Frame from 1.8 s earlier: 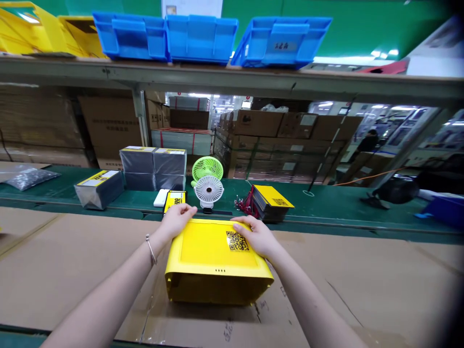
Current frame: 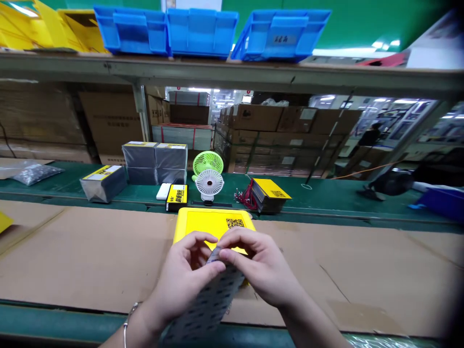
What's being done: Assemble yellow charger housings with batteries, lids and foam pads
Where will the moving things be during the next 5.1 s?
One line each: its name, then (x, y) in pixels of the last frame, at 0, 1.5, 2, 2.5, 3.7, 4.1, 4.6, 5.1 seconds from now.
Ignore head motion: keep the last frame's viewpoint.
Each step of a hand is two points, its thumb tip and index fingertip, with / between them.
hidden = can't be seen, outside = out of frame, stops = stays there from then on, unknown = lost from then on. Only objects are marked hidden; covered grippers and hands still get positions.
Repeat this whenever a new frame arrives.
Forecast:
yellow charger housing: (214, 237) (214, 237) (214, 237) (214, 237) (221, 248) stops
yellow printed faceplate label: (207, 300) (209, 271) (177, 245) (177, 248) (220, 228) (219, 229) (216, 228) (213, 227)
white 3M backing sheet: (207, 300) (209, 288) hidden hidden hidden hidden hidden hidden
left hand: (222, 262)/(219, 243) (195, 240)/(235, 250) (155, 215)/(184, 205) (148, 226)/(172, 206) (221, 255)/(219, 219) (205, 241)/(205, 211) (226, 242)/(218, 212) (212, 241)/(205, 210)
right hand: (223, 249)/(220, 251) (249, 261)/(243, 266) unknown

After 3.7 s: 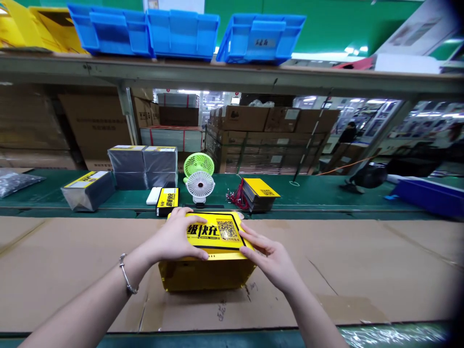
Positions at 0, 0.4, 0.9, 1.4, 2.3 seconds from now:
left hand: (209, 261)/(207, 223) (192, 248)/(193, 215) (213, 247)/(206, 215) (199, 247)/(193, 215) (167, 270)/(163, 250)
right hand: (242, 248)/(239, 231) (243, 251)/(240, 217) (205, 229)/(205, 209) (214, 239)/(216, 214) (243, 268)/(238, 266)

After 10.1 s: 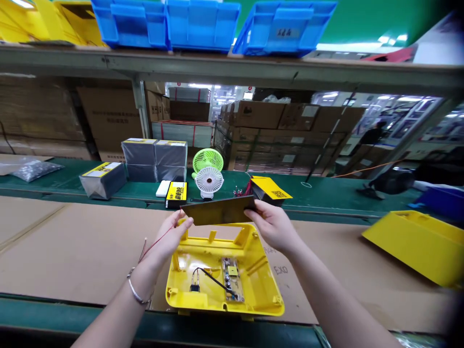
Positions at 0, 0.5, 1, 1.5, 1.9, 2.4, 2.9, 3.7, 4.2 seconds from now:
yellow charger housing: (223, 273) (223, 273) (226, 271) (225, 272) (226, 274) (228, 272) (221, 246) stops
yellow QR code panel: (219, 211) (217, 219) (213, 228) (207, 232) (219, 232) (216, 232) (219, 217) (219, 233) (220, 229)
left hand: (191, 219)/(189, 210) (189, 218)/(193, 218) (191, 223)/(198, 216) (190, 217)/(194, 219) (188, 224)/(191, 224) (185, 225)/(190, 223) (178, 230)/(192, 230) (203, 205)/(196, 204) (184, 206)/(178, 192)
right hand: (246, 211)/(240, 209) (242, 222)/(238, 216) (220, 227)/(205, 216) (207, 225)/(212, 222) (203, 242)/(189, 236) (229, 234)/(224, 222) (254, 234)/(248, 233) (231, 215)/(231, 209) (231, 212)/(230, 211)

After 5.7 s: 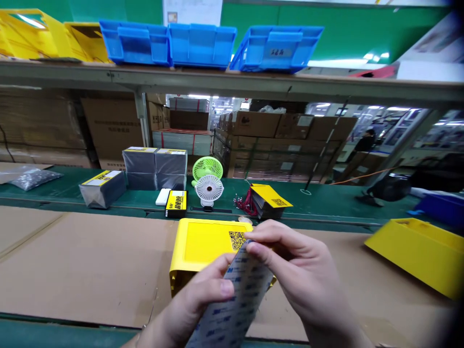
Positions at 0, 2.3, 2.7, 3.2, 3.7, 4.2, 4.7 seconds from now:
yellow charger housing: (216, 256) (216, 256) (216, 256) (222, 264) (224, 261) stops
yellow printed faceplate label: (232, 300) (195, 250) (248, 231) (222, 241) (224, 241) (223, 241) (218, 242)
left hand: (230, 281)/(249, 264) (165, 215)/(203, 205) unknown

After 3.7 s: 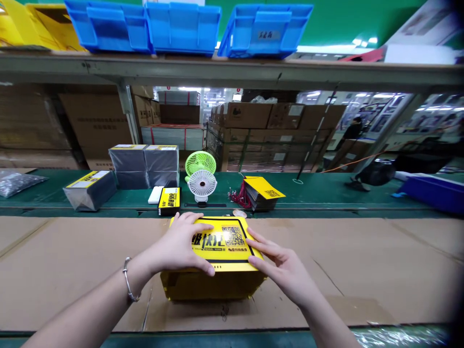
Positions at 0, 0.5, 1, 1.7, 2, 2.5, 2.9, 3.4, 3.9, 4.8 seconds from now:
yellow charger housing: (213, 261) (215, 258) (210, 261) (211, 261) (213, 260) (216, 258) (274, 247) (421, 229) (426, 231) (426, 231)
yellow QR code panel: (264, 188) (264, 188) (264, 188) (264, 188) (264, 188) (264, 188) (264, 188) (264, 188) (262, 183) (194, 276)
left hand: (215, 275)/(215, 228) (183, 256)/(183, 219) (211, 263)/(209, 221) (191, 256)/(190, 220) (158, 270)/(165, 249) (186, 265)/(174, 237) (209, 259)/(224, 252) (198, 257)/(208, 256) (203, 262)/(209, 258) (171, 254)/(204, 253)

